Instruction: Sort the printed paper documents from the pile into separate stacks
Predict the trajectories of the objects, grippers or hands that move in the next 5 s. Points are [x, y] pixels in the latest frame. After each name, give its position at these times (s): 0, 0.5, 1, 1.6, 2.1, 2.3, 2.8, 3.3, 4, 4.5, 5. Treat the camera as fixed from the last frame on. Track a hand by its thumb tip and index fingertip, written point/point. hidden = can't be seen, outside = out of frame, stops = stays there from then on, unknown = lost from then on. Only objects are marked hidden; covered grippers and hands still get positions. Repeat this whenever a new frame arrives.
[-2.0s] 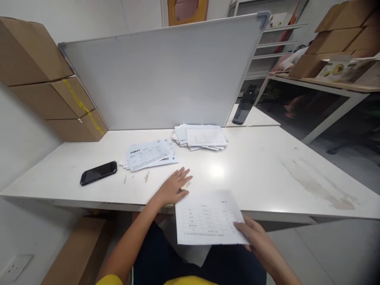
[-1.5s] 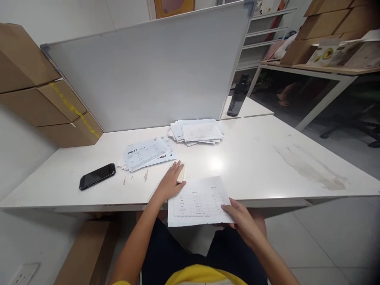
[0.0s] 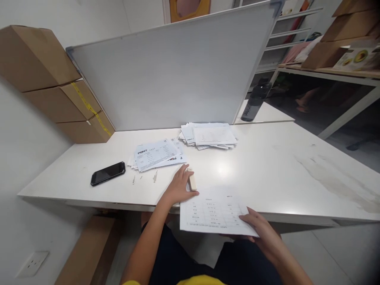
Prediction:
white printed paper set: [215, 211] [216, 199] [216, 198] [233, 153] [216, 135] [216, 133] [215, 137] [213, 133] [212, 135] [222, 134] [229, 133]
left hand: [199, 192]/[194, 172] [196, 181]/[200, 171] [199, 182]/[198, 168] [199, 184]/[198, 169] [197, 184]/[196, 170] [197, 183]/[195, 169] [195, 183]/[193, 172] [164, 161]/[161, 154] [166, 162]/[168, 162] [168, 162]/[166, 157] [168, 161]/[168, 164]
right hand: [237, 212]/[237, 211] [237, 206]/[232, 198] [240, 207]/[234, 198] [256, 160]/[252, 153] [234, 138]/[241, 134] [228, 141]/[231, 136] [232, 143]/[227, 140] [226, 146]/[219, 141] [229, 137]/[222, 132] [239, 140]/[233, 137] [235, 143]/[229, 138]

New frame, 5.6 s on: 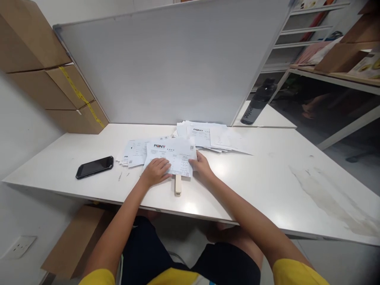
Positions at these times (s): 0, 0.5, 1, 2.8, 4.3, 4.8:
PONY printed form set: [171, 156] [174, 153] [174, 154] [180, 153] stops
left hand: [171, 173]/[170, 167] [151, 156]/[149, 152] [150, 157]/[149, 159] [158, 158]/[156, 157] unknown
right hand: [188, 158]/[189, 149] [194, 152]/[190, 151] [192, 155]/[189, 153] [196, 151]/[195, 150] [201, 150]/[204, 148] [199, 153]/[199, 148]

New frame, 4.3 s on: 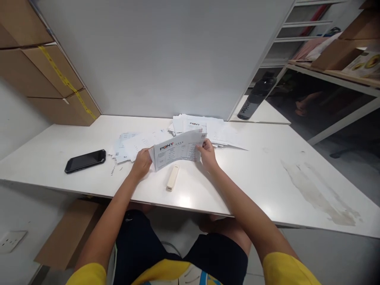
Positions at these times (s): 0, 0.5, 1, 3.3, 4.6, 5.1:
PONY printed form set: [179, 149] [176, 148] [176, 145] [168, 183] [160, 182] [162, 181]
right hand: [196, 145]/[200, 143] [194, 148]/[195, 142] [190, 150]/[191, 144] [188, 170]/[181, 166] [188, 166]/[185, 168] [188, 165]/[185, 167]

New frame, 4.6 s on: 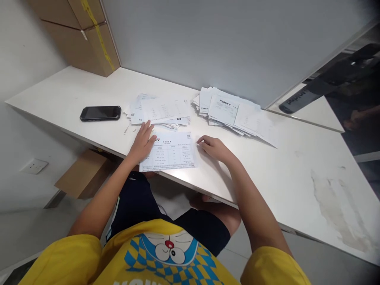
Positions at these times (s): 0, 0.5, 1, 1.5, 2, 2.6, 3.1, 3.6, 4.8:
PONY printed form set: [169, 151] [170, 151] [171, 151] [173, 153] [171, 161] [174, 162] [202, 141] [234, 117] [235, 117]
left hand: [157, 135]/[156, 123] [158, 136]/[157, 122] [160, 140]/[161, 129] [160, 144]/[163, 136] [164, 148]/[168, 140] [164, 149]/[169, 140] [159, 150]/[167, 137] [155, 152]/[166, 141] [147, 127]/[153, 124]
right hand: [202, 143]/[198, 145] [202, 142]/[198, 144] [203, 143]/[199, 144] [196, 140]/[193, 139] [162, 212]/[159, 208] [163, 173]/[154, 181] unknown

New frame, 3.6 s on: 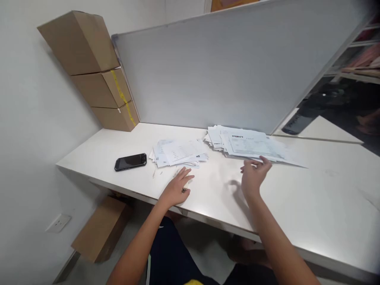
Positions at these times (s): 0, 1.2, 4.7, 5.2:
cream stapler: [184, 188] [187, 179] stops
white printed paper set: [183, 150] [193, 152] [150, 210] [209, 208]
left hand: [188, 189]/[195, 177] [175, 165]/[178, 161] unknown
right hand: [242, 157]/[248, 150] [200, 165]/[198, 155] [167, 216]/[164, 212] [220, 221]/[216, 208]

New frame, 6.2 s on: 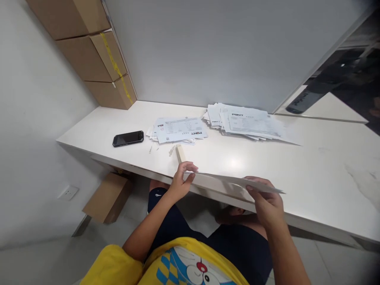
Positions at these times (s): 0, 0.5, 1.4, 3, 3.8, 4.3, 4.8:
white printed paper set: [233, 184] [210, 188] [204, 183] hidden [253, 119] stops
PONY printed form set: [181, 130] [181, 130] [181, 130] [181, 130] [182, 134] [210, 188] [224, 192]
left hand: [193, 174]/[192, 167] [181, 163]/[181, 158] [178, 169]/[183, 158] [165, 141]/[169, 135] [175, 155]/[181, 151] [183, 204]/[195, 189] [206, 203]/[208, 202]
right hand: [245, 187]/[248, 185] [229, 180]/[230, 174] [224, 170]/[220, 161] unknown

